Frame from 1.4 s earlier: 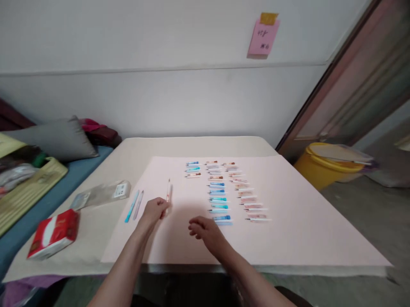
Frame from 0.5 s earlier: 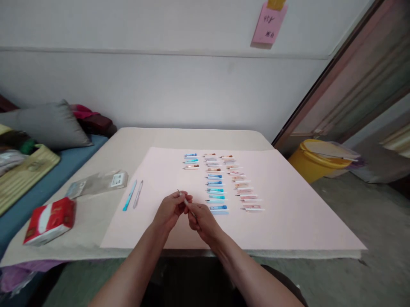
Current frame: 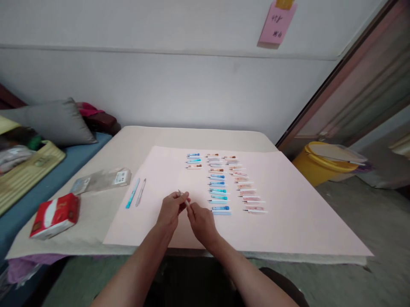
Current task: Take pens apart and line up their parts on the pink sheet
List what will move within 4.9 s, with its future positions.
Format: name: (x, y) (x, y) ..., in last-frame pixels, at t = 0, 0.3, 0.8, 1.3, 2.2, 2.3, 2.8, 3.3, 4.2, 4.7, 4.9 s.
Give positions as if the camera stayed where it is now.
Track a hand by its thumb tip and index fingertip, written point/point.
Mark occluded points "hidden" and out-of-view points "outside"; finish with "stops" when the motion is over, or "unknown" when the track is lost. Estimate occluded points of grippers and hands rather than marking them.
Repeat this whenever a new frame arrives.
cream and brown pen: (188, 204) (192, 201) (193, 201) (193, 201) (193, 201) (193, 201) (194, 202) (195, 202) (192, 203) (176, 194) (184, 198)
left hand: (188, 193)/(186, 198) (189, 194)/(193, 191) (191, 196)/(195, 191) (191, 194)/(194, 190) (190, 194)/(193, 192) (190, 195)/(192, 193) (190, 193)/(193, 194) (192, 196)/(195, 192) (190, 193)/(189, 197) (175, 187)/(174, 189) (181, 190)/(180, 192)
right hand: (190, 206)/(190, 213) (193, 202)/(195, 214) (193, 202)/(196, 215) (193, 202)/(192, 212) (194, 203)/(193, 211) (194, 203)/(194, 211) (196, 202)/(195, 212) (196, 202)/(198, 213) (195, 204)/(193, 213) (198, 202)/(194, 211) (202, 196)/(202, 206)

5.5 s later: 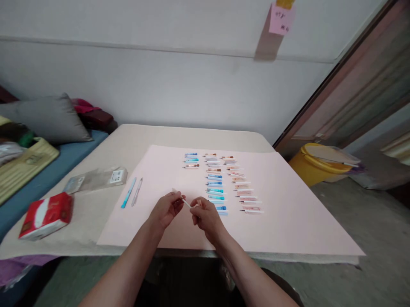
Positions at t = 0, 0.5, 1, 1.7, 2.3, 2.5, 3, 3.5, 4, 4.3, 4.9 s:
cream and brown pen: (184, 201) (184, 201) (192, 197) (189, 200) (188, 197) (187, 188) (187, 177) (189, 176) stops
left hand: (180, 193)/(179, 193) (176, 191)/(175, 191) (186, 197)/(188, 197) (191, 202)/(190, 201) (177, 193)/(176, 193) (168, 189)/(166, 188) (161, 184)/(161, 184) stops
right hand: (192, 211)/(192, 207) (194, 210)/(193, 207) (197, 203)/(198, 206) (195, 203)/(197, 208) (194, 202)/(195, 202) (192, 191)/(192, 190) (192, 178)/(193, 177) (194, 173)/(197, 174) (190, 175)/(189, 175) stops

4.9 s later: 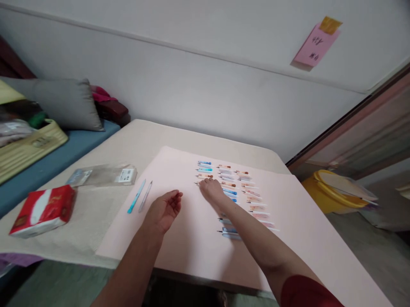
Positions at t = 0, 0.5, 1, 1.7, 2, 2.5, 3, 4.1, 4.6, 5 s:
pale lilac-grey pen: (145, 196) (145, 196) (145, 196) (147, 192) (162, 197) (216, 219) (207, 220) stops
left hand: (178, 192)/(176, 192) (180, 193)/(178, 193) (183, 195)/(182, 195) (153, 199)/(150, 198) (168, 206)/(164, 205) (221, 231)/(216, 230) (212, 215)/(211, 214) stops
right hand: (203, 186)/(203, 186) (204, 185)/(203, 185) (202, 239)/(197, 227) (214, 252)/(211, 246) (214, 244)/(210, 240) (220, 222)/(220, 228) (215, 226)/(214, 235) stops

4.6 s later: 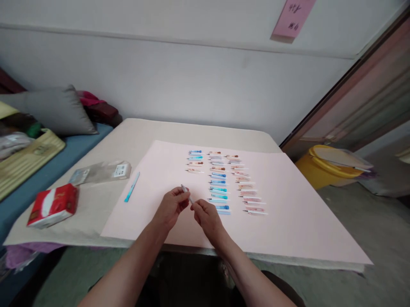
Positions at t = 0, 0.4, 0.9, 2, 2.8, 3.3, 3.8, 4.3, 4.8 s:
left hand: (189, 194)/(188, 191) (190, 194)/(189, 191) (191, 194)/(191, 191) (187, 190)/(184, 190) (183, 189)/(182, 189) (175, 184)/(174, 185) (172, 185)/(172, 184) (189, 196)/(190, 190) (193, 201)/(193, 198)
right hand: (194, 204)/(193, 211) (194, 204)/(193, 210) (194, 203)/(193, 212) (195, 205)/(193, 211) (194, 207)/(189, 204) (194, 208)/(188, 206) (195, 206)/(190, 206) (197, 205)/(192, 203) (198, 204)/(195, 205)

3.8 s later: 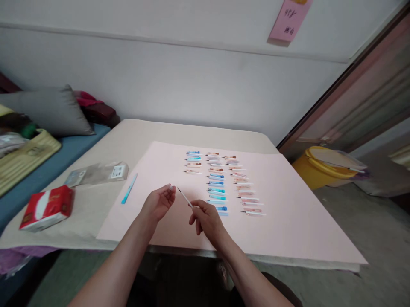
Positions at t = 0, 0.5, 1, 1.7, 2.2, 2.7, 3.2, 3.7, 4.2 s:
pale lilac-grey pen: (188, 202) (191, 201) (192, 202) (184, 198) (193, 204) (192, 203) (186, 199) (187, 181) (189, 180)
left hand: (170, 187)/(170, 185) (187, 197)/(188, 191) (191, 202)/(191, 200) (179, 191)/(177, 191) (195, 203)/(195, 202) (198, 203)/(198, 203) (193, 200)/(192, 199) (166, 183)/(162, 183) (163, 183)/(161, 182)
right hand: (193, 208)/(188, 207) (195, 206)/(190, 204) (196, 205)/(193, 207) (195, 206)/(192, 206) (196, 201)/(194, 200) (194, 200)/(189, 199) (188, 206)/(183, 197) (192, 185)/(184, 181) (195, 182)/(187, 179)

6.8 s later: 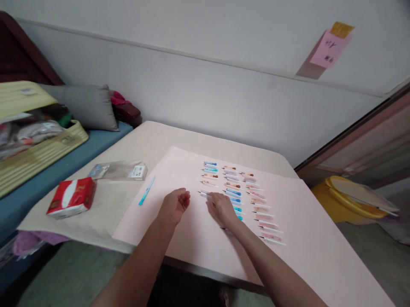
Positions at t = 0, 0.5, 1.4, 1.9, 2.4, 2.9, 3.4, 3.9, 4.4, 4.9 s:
light blue pen: (147, 191) (147, 191) (213, 210) (221, 226) (213, 222) (216, 223) (217, 223) (216, 221) (210, 219) (211, 218)
left hand: (187, 190)/(184, 189) (186, 192)/(184, 191) (217, 216)/(213, 218) (213, 207)/(214, 206) (211, 207)/(210, 208) (213, 209)/(212, 205) (215, 211)/(213, 205) (213, 210)/(210, 208) (203, 200)/(202, 204) (205, 204)/(204, 206)
right hand: (211, 202)/(209, 198) (209, 238)/(203, 228) (224, 220)/(218, 219) (224, 222)/(218, 228) (215, 225)/(214, 232) (219, 223)/(218, 231) (219, 223)/(218, 231) (220, 224)/(219, 231) (218, 224)/(212, 223) (221, 220)/(220, 228)

